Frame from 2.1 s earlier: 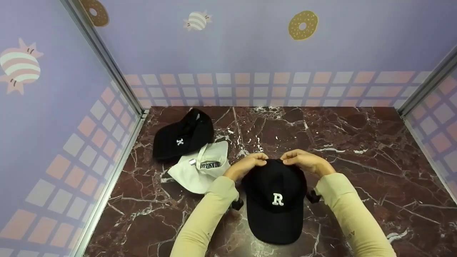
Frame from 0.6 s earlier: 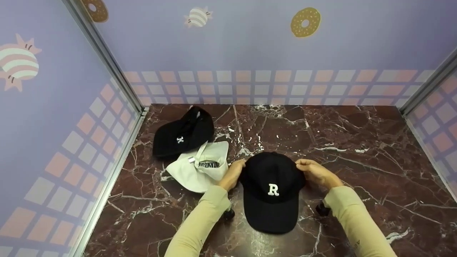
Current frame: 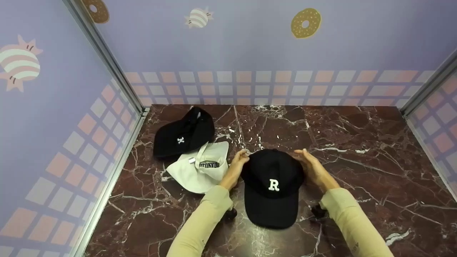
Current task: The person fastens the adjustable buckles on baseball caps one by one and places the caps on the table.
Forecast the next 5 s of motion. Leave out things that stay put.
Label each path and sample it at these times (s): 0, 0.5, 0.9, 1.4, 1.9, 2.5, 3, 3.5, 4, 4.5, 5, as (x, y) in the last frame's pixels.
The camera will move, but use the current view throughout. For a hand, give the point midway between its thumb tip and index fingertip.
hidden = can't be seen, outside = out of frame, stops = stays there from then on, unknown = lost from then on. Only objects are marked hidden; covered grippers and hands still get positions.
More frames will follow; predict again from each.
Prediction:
black baseball cap with white R: (272, 186) (272, 187) (275, 186) (276, 173) (277, 171) (275, 167) (274, 156) (273, 146) (271, 139) (271, 135) (272, 132)
left hand: (246, 151) (242, 163) (243, 162) (243, 155) (252, 165) (262, 183) (261, 174) (259, 164) (259, 158) (259, 154) (256, 152)
right hand: (295, 149) (310, 155) (307, 155) (304, 149) (309, 150) (299, 161) (294, 158) (290, 154) (286, 149) stops

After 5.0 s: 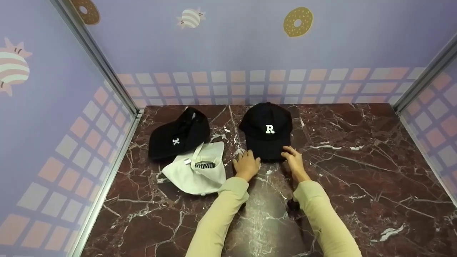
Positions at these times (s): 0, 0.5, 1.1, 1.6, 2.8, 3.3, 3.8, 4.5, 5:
white Colorado baseball cap: (196, 168) (196, 168) (196, 168) (199, 169) (221, 172) (235, 172) (243, 173) (254, 170) (254, 170)
left hand: (252, 151) (248, 139) (207, 134) (184, 150) (207, 161) (222, 160) (228, 159) (239, 156) (236, 158)
right hand: (280, 148) (280, 148) (283, 147) (283, 148) (284, 148) (287, 147) (288, 147) (262, 152) (259, 171)

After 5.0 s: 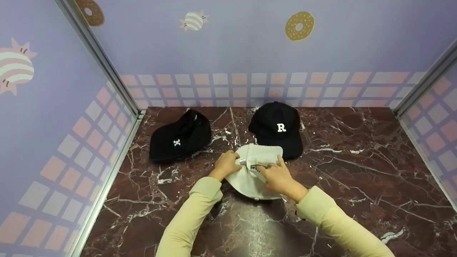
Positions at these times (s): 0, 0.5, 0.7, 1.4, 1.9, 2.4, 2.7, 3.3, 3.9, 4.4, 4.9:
white Colorado baseball cap: (254, 172) (253, 173) (253, 173) (257, 169) (261, 170) (260, 170) (260, 171) (263, 176) stops
left hand: (237, 160) (233, 158) (231, 157) (228, 153) (237, 155) (248, 156) (245, 155) (243, 162) (241, 162) (244, 163) (247, 166)
right hand: (259, 173) (265, 166) (269, 164) (284, 165) (280, 171) (258, 178) (260, 184) (273, 186) (281, 175) (274, 155) (274, 148)

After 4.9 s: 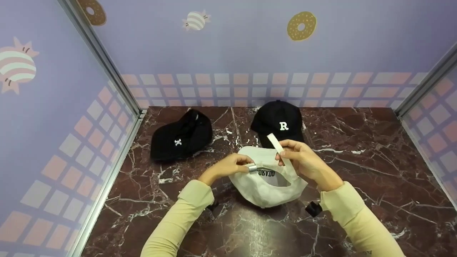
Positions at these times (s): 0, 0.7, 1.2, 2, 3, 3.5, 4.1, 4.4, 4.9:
right hand: (275, 147) (268, 168) (265, 177) (264, 176) (263, 177) (263, 177) (260, 176) (261, 177) (267, 177)

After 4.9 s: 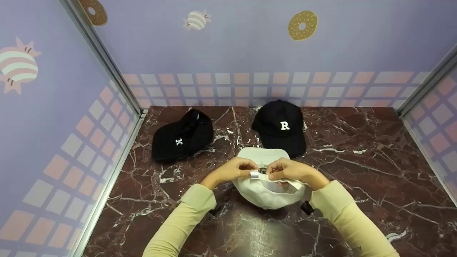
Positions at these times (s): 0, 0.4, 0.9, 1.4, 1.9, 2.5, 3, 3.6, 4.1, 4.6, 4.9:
left hand: (254, 169) (254, 170) (245, 164) (246, 174) (248, 170) (248, 171) (243, 170) (233, 168) (230, 167) (255, 172) (259, 180)
right hand: (268, 177) (262, 175) (272, 180) (273, 176) (258, 167) (255, 171) (259, 172) (263, 171) (264, 172) (263, 177) (265, 177)

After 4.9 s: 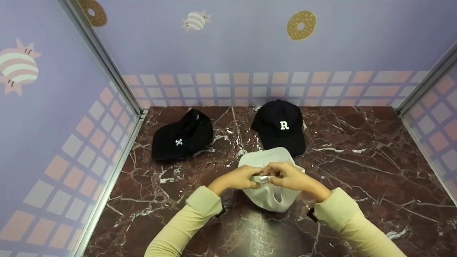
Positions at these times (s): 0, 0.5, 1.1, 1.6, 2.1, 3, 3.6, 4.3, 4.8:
left hand: (259, 180) (265, 178) (267, 175) (267, 176) (266, 177) (258, 184) (238, 186) (234, 166) (235, 151)
right hand: (264, 176) (266, 175) (269, 177) (273, 177) (276, 175) (287, 175) (298, 179) (297, 170) (292, 156)

